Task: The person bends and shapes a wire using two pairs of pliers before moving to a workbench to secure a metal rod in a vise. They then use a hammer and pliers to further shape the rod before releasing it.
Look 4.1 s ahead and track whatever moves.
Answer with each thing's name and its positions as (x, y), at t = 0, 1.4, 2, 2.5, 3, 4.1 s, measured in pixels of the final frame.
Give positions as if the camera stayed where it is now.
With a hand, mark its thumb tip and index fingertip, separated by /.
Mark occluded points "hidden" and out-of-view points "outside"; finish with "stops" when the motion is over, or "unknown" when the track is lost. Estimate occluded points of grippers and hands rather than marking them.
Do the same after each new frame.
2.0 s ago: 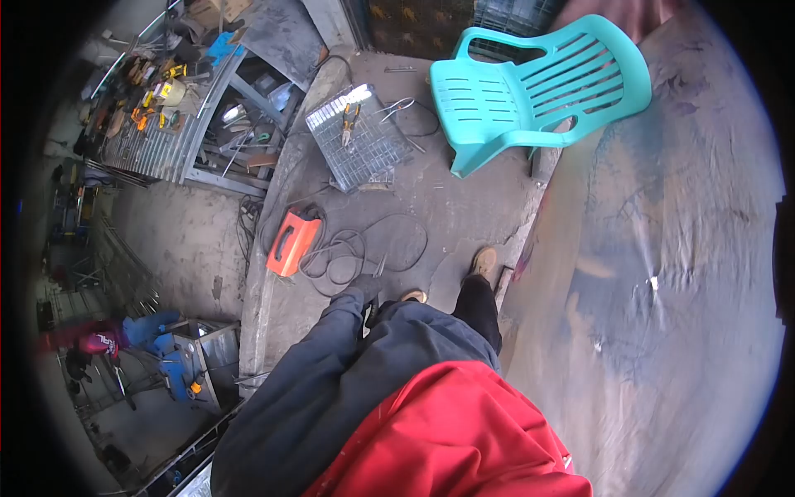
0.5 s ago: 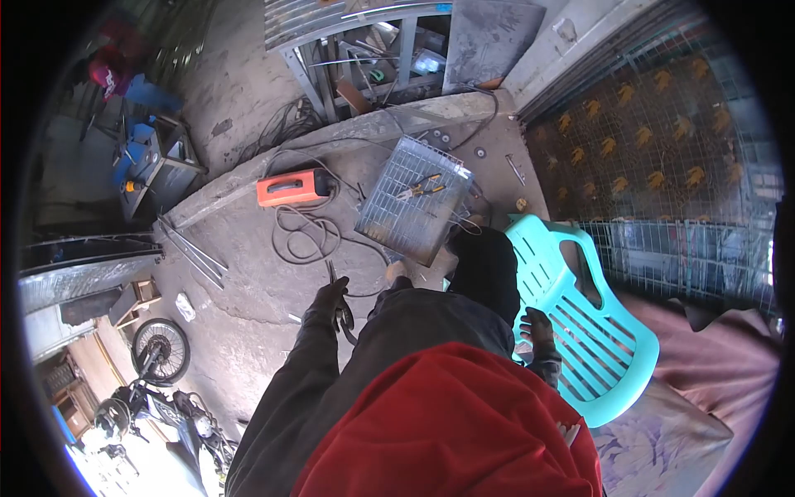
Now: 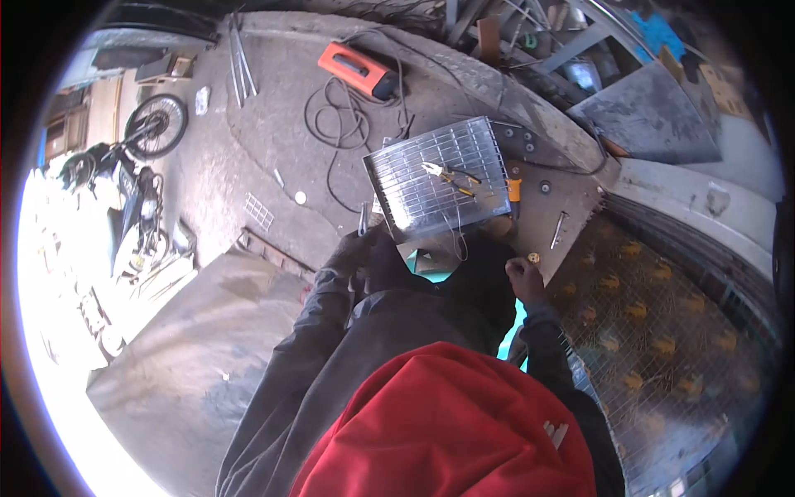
yellow and black combination pliers: (450, 180) (519, 254) (521, 247) (521, 247) (465, 260) (447, 272)
short metal wire piece: (363, 220) (410, 233) (412, 212) hidden hidden (427, 273)
left hand: (378, 229)/(374, 242) (420, 243)/(427, 244) (422, 221)/(423, 224) (402, 220)/(408, 224) (418, 258)/(426, 247) (417, 281)/(428, 271)
right hand: (506, 265)/(508, 263) (521, 269)/(514, 269) (523, 262)/(515, 259) (522, 263)/(515, 260) (465, 284)/(467, 280) (449, 295)/(447, 287)

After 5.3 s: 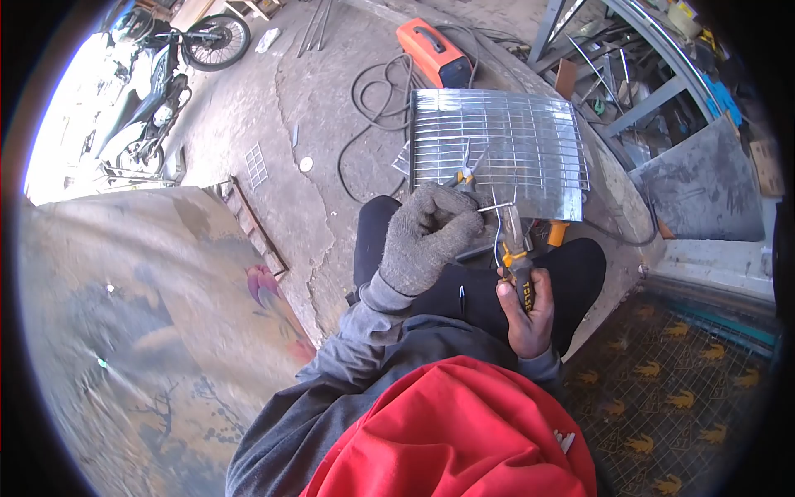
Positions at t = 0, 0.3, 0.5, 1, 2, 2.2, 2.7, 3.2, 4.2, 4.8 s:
yellow and black combination pliers: (517, 257) (514, 258) (514, 258) (517, 259) (510, 261) (504, 264) (494, 273) (568, 273) (571, 229) (557, 234)
yellow and black needle-nose pliers: (465, 178) (465, 178) (465, 178) (465, 178) (465, 178) (465, 178) (465, 178) (466, 178) (495, 204) (513, 226)
short metal wire piece: (496, 206) (492, 214) (486, 217) (494, 216) (486, 214) (484, 215) (480, 228) (561, 230) (556, 174) (546, 184)
left hand: (472, 222)/(468, 211) (474, 230)/(468, 215) (483, 235)/(473, 213) (458, 216)/(470, 224) (467, 224)/(469, 221) (471, 231)/(469, 223) (470, 238)/(467, 229) (494, 221)/(463, 199) (488, 255)/(501, 222) (509, 279)/(515, 249)
right hand: (502, 287)/(512, 273) (500, 286)/(510, 276) (502, 285)/(513, 276) (506, 284)/(522, 274) (501, 285)/(517, 277) (494, 288)/(510, 277) (485, 291)/(490, 284) (551, 290)/(550, 292) (551, 250)/(567, 238) (537, 257)/(550, 246)

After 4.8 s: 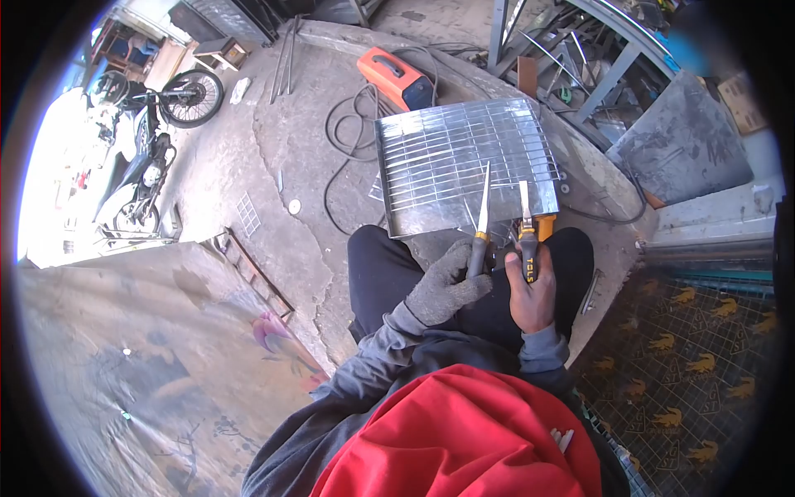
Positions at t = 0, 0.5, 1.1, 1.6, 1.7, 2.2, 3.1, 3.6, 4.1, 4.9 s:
yellow and black combination pliers: (528, 231) (531, 231) (533, 232) (526, 233) (526, 234) (516, 237) (520, 250) (519, 254) (521, 257) (534, 258)
yellow and black needle-nose pliers: (481, 232) (488, 236) (490, 236) (492, 237) (488, 238) (478, 243) (479, 258) (479, 262) (477, 267) (435, 226)
short metal wire piece: (507, 185) (514, 184) (515, 185) (513, 185) (512, 186) (501, 190) (503, 202) (504, 204) (505, 209) (512, 211)
left hand: (486, 284)/(489, 253) (491, 291)/(490, 277) (493, 290)/(498, 258) (494, 288)/(494, 265) (492, 281)/(488, 259) (490, 270)/(491, 250) (488, 291)/(495, 274) (485, 304)/(499, 275) (485, 312)/(507, 279) (464, 246)/(470, 241)
right hand: (511, 257)/(524, 244) (511, 255)/(527, 240) (513, 256)/(527, 242) (510, 258)/(524, 241) (508, 258)/(524, 240) (501, 265)/(524, 243) (508, 285)/(511, 265) (502, 295)/(503, 274) (502, 304)/(502, 285) (521, 280)/(532, 258)

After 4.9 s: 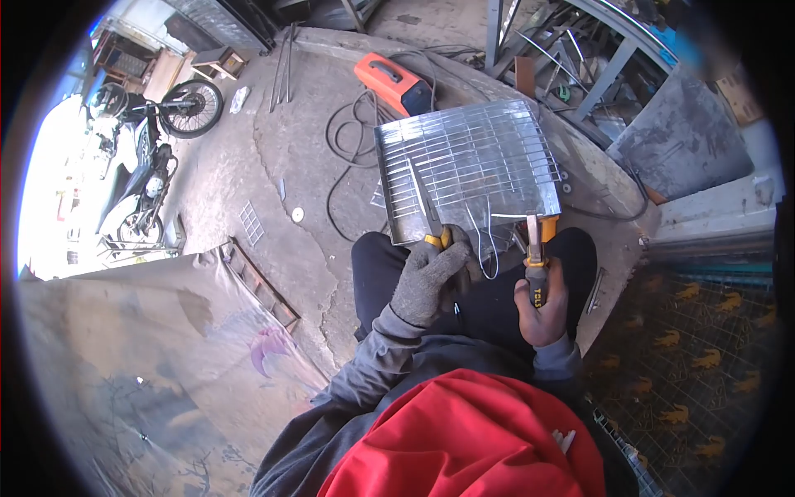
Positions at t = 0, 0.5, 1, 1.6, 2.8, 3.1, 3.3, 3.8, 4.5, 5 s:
yellow and black combination pliers: (535, 262) (517, 282) (521, 270) (523, 258) (513, 263) stops
yellow and black needle-nose pliers: (436, 235) (422, 236) (432, 234) (469, 260) (481, 269) (483, 268) (483, 266) (482, 264) (473, 266) (469, 265)
short metal wire piece: (513, 216) (492, 243) (498, 223) (496, 211) (489, 218) (490, 217) (491, 215) (489, 218) stops
left hand: (466, 254)/(472, 248) (465, 250)/(469, 230) (455, 253)/(465, 234) (484, 282)/(490, 270) (495, 291)/(502, 273) (498, 288)/(505, 266) (497, 288)/(502, 267) (492, 287)/(497, 266) (485, 290)/(493, 278) (486, 288)/(490, 285)
right hand: (523, 284)/(534, 262) (500, 301)/(509, 273) (505, 293)/(518, 262) (513, 285)/(527, 254) (508, 291)/(528, 256) (508, 290)/(530, 256) (504, 291)/(527, 257) (507, 291)/(529, 258) (506, 286)/(530, 251) (504, 283)/(527, 254)

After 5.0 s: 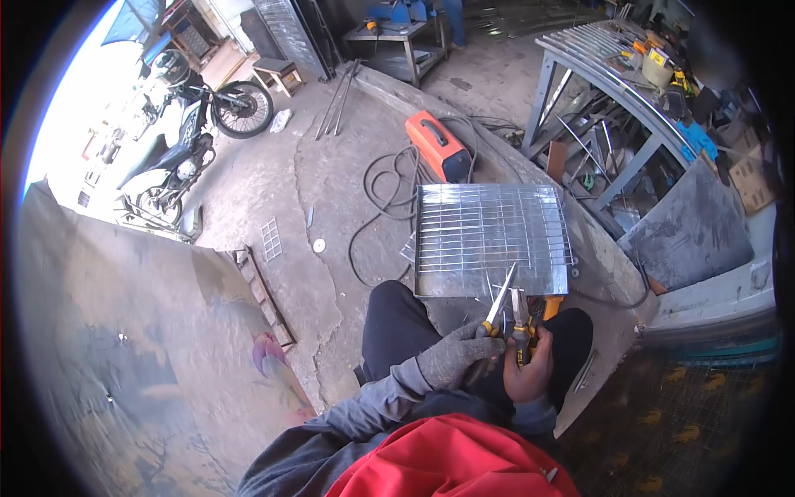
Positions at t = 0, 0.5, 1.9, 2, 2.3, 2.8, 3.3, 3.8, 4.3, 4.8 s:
yellow and black needle-nose pliers: (488, 323) (486, 328) (490, 324) (490, 323) (489, 322) (487, 328) (486, 332) (475, 316) (450, 255) (451, 260)
short metal wire piece: (507, 288) (502, 291) (508, 288) (508, 288) (508, 287) (508, 293) (505, 297) (520, 292) (530, 295) (519, 288)
left hand: (500, 344)/(503, 343) (498, 353)/(504, 355) (497, 356)/(507, 329) (497, 355)/(506, 327) (497, 348)/(505, 322) (496, 356)/(502, 341) (491, 365)/(501, 349) (482, 332)/(486, 324) (457, 270)/(446, 257) (508, 296)/(513, 284)
right hand: (512, 345)/(536, 323) (505, 354)/(523, 328) (509, 351)/(526, 329) (508, 351)/(526, 329) (506, 353)/(519, 335) (499, 364)/(503, 346) (495, 374)/(496, 363) (511, 356)/(517, 344) (519, 360)/(524, 349) (515, 357)/(520, 339)

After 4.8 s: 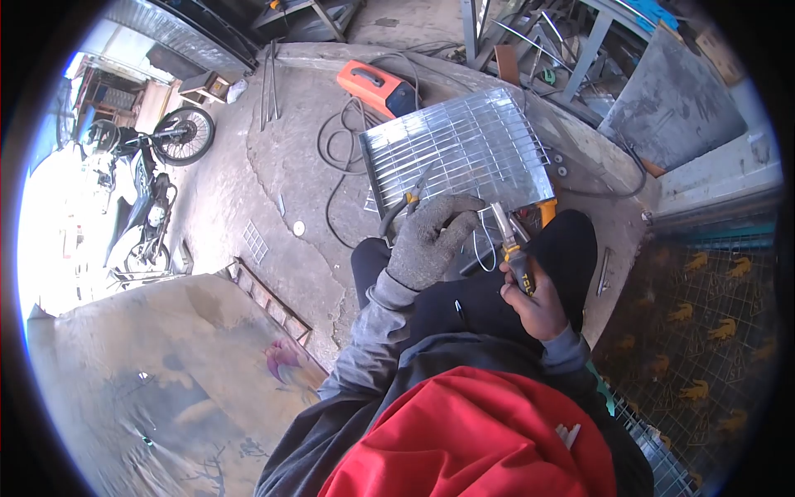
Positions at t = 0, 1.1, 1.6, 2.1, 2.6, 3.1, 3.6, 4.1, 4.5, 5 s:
yellow and black combination pliers: (513, 248) (491, 265) (489, 274) (489, 277) (497, 284) (501, 287) (551, 281) (552, 280) (537, 263) (522, 263)
yellow and black needle-nose pliers: (410, 200) (410, 200) (410, 200) (410, 200) (410, 200) (410, 200) (409, 200) (405, 205) (460, 261) (470, 269)
short metal wire piece: (486, 209) (469, 230) (461, 235) (459, 240) (466, 250) (472, 255) (529, 244) (529, 239) (507, 219) (493, 219)
left hand: (472, 223)/(476, 207) (456, 240)/(466, 238) (444, 249)/(444, 250) (444, 253)/(440, 253) (446, 266)/(443, 267) (452, 276)/(449, 267) (421, 208)/(403, 202) (414, 221)/(414, 219) (463, 287)/(471, 269) (480, 293)/(472, 282)
right hand: (507, 287)/(508, 265) (490, 303)/(489, 279) (488, 302)/(488, 270) (486, 304)/(481, 277) (490, 311)/(486, 278) (480, 306)/(481, 294) (528, 298)/(528, 301) (535, 293)/(535, 291) (519, 277)/(523, 267) (507, 280)/(518, 262)

